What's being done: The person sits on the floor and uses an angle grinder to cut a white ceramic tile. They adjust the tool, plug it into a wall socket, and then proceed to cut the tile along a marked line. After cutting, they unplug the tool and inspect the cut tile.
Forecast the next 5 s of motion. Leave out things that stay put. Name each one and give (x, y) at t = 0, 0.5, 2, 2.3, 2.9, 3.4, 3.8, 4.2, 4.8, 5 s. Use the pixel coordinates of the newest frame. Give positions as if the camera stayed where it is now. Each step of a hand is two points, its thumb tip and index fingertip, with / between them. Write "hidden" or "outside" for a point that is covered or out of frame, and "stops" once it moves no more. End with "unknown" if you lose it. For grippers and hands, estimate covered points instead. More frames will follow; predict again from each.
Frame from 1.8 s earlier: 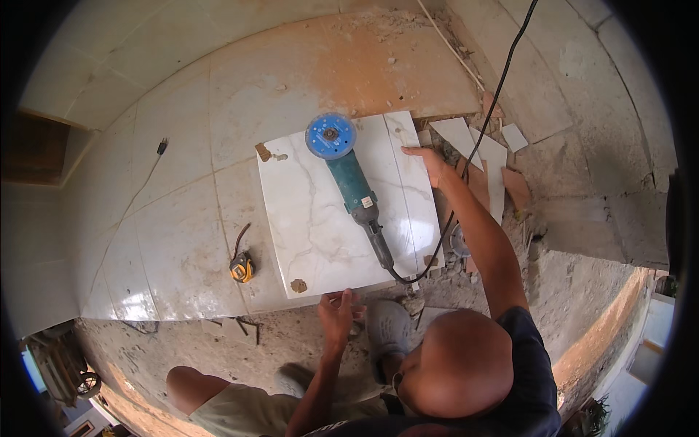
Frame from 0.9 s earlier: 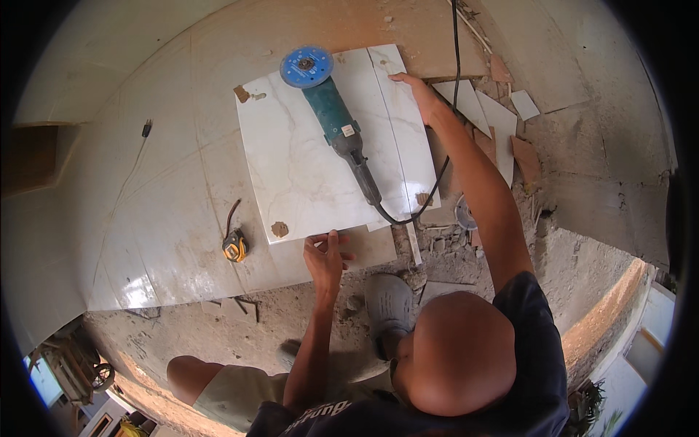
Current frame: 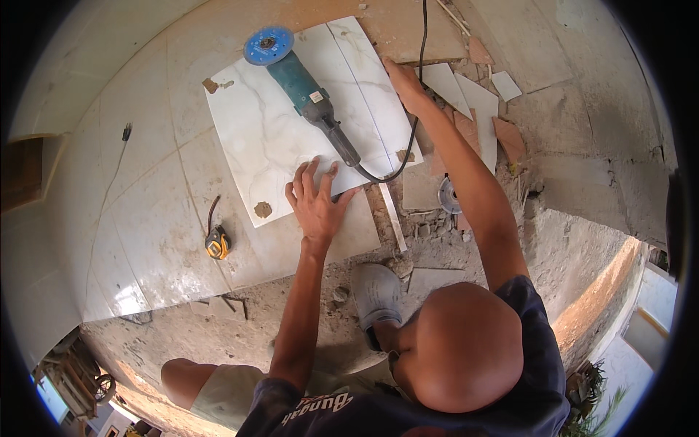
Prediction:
teal angle grinder with blue disc and black cord: (303, 91) (305, 83) (210, 240) (215, 230) (303, 164) outside (309, 46) (319, 36) stops
left hand: (355, 191)/(334, 167) (321, 181)/(307, 166) (223, 128)/(211, 130) (230, 123)/(215, 122) (255, 145)/(278, 113) (403, 193)/(403, 175) (398, 234)/(408, 226) (400, 232)/(408, 218) (400, 229)/(407, 209) (402, 229)/(408, 210)
right hand: (382, 59)/(381, 71) (292, 118)/(316, 82) (287, 191)/(301, 159) (292, 197)/(313, 167) (291, 157)/(302, 92) (266, 93)/(293, 55) (301, 89)/(320, 79) (309, 79)/(327, 71) stops

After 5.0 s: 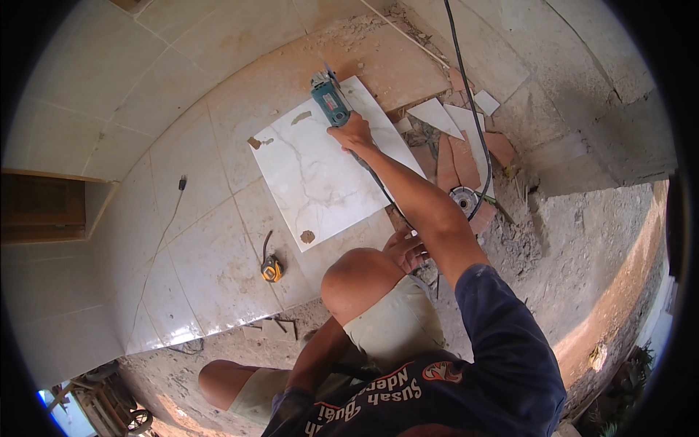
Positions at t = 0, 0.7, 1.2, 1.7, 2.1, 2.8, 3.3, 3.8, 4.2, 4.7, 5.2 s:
teal angle grinder with blue disc and black cord: (331, 103) (331, 102) (330, 104) (330, 103) (331, 104) (333, 105) (337, 110) (340, 119) (344, 125) (351, 134) (362, 147)
left hand: (420, 237)/(424, 223) (421, 236)/(424, 222) (422, 236)/(424, 221) (422, 237)/(424, 222) (422, 237)/(424, 222) (423, 239)/(426, 223) (426, 245)/(429, 229) (432, 256)/(438, 241) (437, 263)/(441, 249) (444, 274)/(444, 263) (449, 287)/(452, 277)
right hand: (332, 130)/(345, 125) (331, 130)/(344, 125) (332, 132)/(344, 126) (332, 132)/(345, 125) (333, 132)/(345, 126) (335, 134)/(346, 128) (338, 140)/(350, 134) (344, 149)/(355, 142) (348, 156)/(359, 149) (354, 165)/(365, 158) (363, 180)/(374, 171)

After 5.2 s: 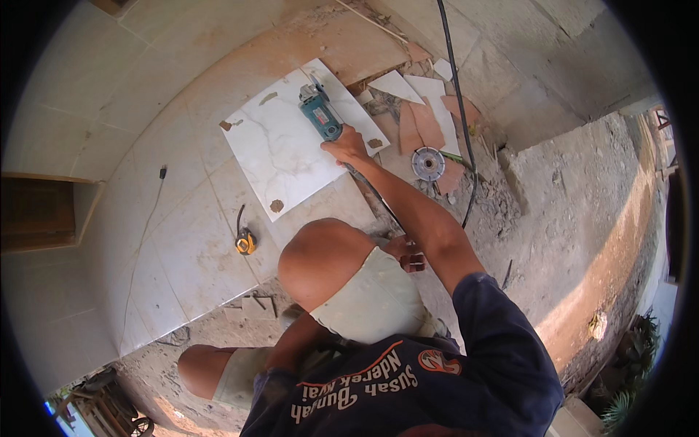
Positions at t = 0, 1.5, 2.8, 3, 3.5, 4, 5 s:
teal angle grinder with blue disc and black cord: (321, 117) (349, 153) (361, 175) (361, 178) (367, 183) (360, 183) (292, 85)
left hand: (420, 245)/(424, 236) (435, 272)/(440, 277) (437, 291)/(442, 295) (437, 294)/(442, 295) (439, 298)/(443, 300) (436, 295)/(440, 300) (400, 186)/(399, 180)
right hand: (324, 147)/(335, 139) (351, 184)/(359, 178) (367, 211)/(377, 201) (368, 214)/(379, 202) (374, 217)/(384, 206) (369, 214)/(378, 197) (298, 109)/(309, 103)

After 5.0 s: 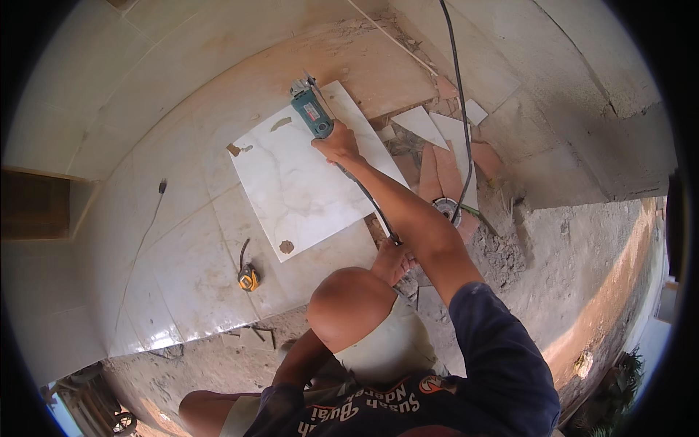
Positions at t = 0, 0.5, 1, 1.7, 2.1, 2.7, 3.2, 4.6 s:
left hand: (415, 240)/(415, 231) (423, 256)/(417, 249) (422, 256)/(412, 249) (421, 259)/(408, 252) (420, 263)/(407, 254) (416, 263)/(411, 254) (417, 266)/(408, 258) (416, 273)/(406, 262)

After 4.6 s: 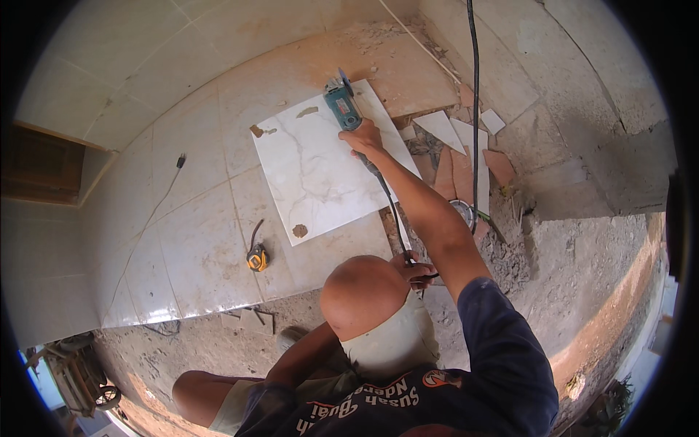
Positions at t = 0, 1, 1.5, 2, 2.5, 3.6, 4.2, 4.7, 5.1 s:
teal angle grinder with blue disc and black cord: (343, 108) (346, 114) (347, 115) (347, 117) (348, 120) (354, 129) (356, 134) (351, 132) (351, 130)
left hand: (425, 270)/(416, 259) (428, 278)/(420, 266) (427, 279)/(420, 267) (429, 280)/(422, 269) (430, 285)/(423, 273) (435, 294)/(429, 282) (437, 266)/(441, 264) (445, 249)/(449, 245) (441, 233)/(447, 233)
right hand: (343, 137)/(353, 133) (345, 144)/(355, 139) (345, 145)/(355, 140) (346, 147)/(357, 143) (348, 150)/(358, 145) (353, 159)/(364, 155) stops

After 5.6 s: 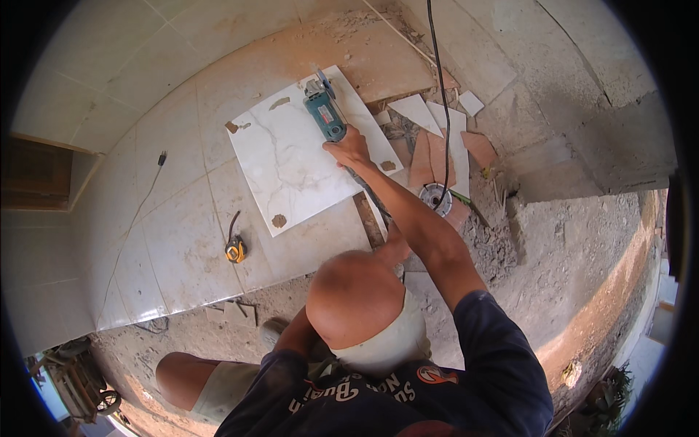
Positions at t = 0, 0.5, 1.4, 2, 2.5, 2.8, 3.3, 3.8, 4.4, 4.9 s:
teal angle grinder with blue disc and black cord: (325, 116) (325, 118) (326, 121) (266, 138) (223, 180) (219, 193) (218, 196) (210, 208) (216, 203) (216, 203)
left hand: (415, 217)/(418, 212) (416, 223)/(419, 220) (415, 229)/(420, 229) (276, 130)/(277, 130) (208, 171)/(216, 165) (211, 178)/(217, 178) (211, 190)/(218, 180) (200, 208)/(210, 185) (213, 203)/(219, 185) (214, 205)/(220, 184)
right hand: (326, 146)/(337, 139) (327, 148)/(338, 142) (329, 150)/(341, 140) (294, 164)/(302, 121) (288, 208)/(287, 171) (270, 208)/(253, 176) (279, 225)/(284, 176) (262, 241)/(271, 222) (275, 230)/(275, 207) (276, 231)/(275, 206)

